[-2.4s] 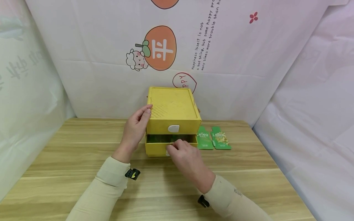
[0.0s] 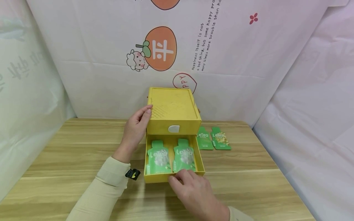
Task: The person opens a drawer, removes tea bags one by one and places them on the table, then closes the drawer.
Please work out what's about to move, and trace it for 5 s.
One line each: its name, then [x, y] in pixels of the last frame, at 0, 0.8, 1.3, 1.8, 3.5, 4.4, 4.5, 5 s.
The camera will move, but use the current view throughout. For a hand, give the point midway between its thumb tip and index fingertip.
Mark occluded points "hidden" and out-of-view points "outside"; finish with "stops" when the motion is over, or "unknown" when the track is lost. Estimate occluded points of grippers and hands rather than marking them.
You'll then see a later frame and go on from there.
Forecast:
right hand: [177, 180] [177, 181] [176, 180] [182, 159] [187, 159] [182, 158] stops

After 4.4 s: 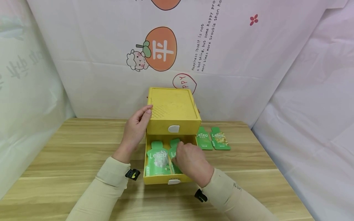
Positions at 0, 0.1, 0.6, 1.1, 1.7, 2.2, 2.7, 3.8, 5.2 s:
green tea pouch with white flowers: [178, 156] [178, 156] [177, 156] [176, 155] [177, 155] [179, 154] [180, 153] [187, 158] [218, 125]
right hand: [181, 158] [181, 157] [181, 158] [181, 155] [180, 148] [181, 144] [184, 142] [191, 148] [225, 122]

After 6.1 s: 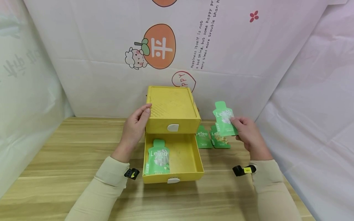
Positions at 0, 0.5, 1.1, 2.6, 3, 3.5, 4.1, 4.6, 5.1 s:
green tea pouch with white flowers: [225, 120] [228, 123] [232, 128] [234, 137] stops
right hand: [234, 120] [239, 123] [245, 133] [251, 147] [250, 148] [250, 150] [248, 142] [237, 123] [226, 119]

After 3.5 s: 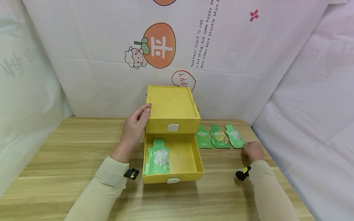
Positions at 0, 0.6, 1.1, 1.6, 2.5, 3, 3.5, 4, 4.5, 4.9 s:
right hand: [250, 149] [249, 141] [238, 123] [227, 118] [216, 122] [208, 127] [195, 137] [183, 146] [175, 151] [173, 160]

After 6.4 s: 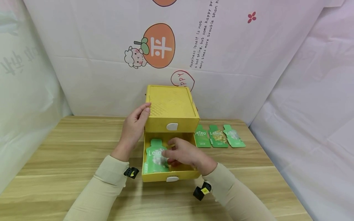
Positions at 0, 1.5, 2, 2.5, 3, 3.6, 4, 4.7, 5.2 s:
green tea pouch with white flowers: [157, 157] [158, 156] [163, 154] [171, 155] [182, 150] [204, 140] [218, 139] [212, 154] [209, 164]
right hand: [168, 149] [167, 151] [174, 148] [181, 148] [193, 142] [214, 131] [229, 132] [221, 148] [217, 160]

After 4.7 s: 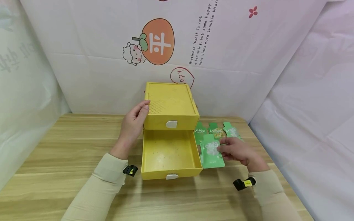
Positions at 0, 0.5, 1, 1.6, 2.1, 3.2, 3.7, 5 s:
green tea pouch with white flowers: [212, 152] [208, 162] stops
right hand: [221, 146] [216, 158] [216, 160] [217, 160] [217, 160] [211, 145] [204, 147] [174, 176]

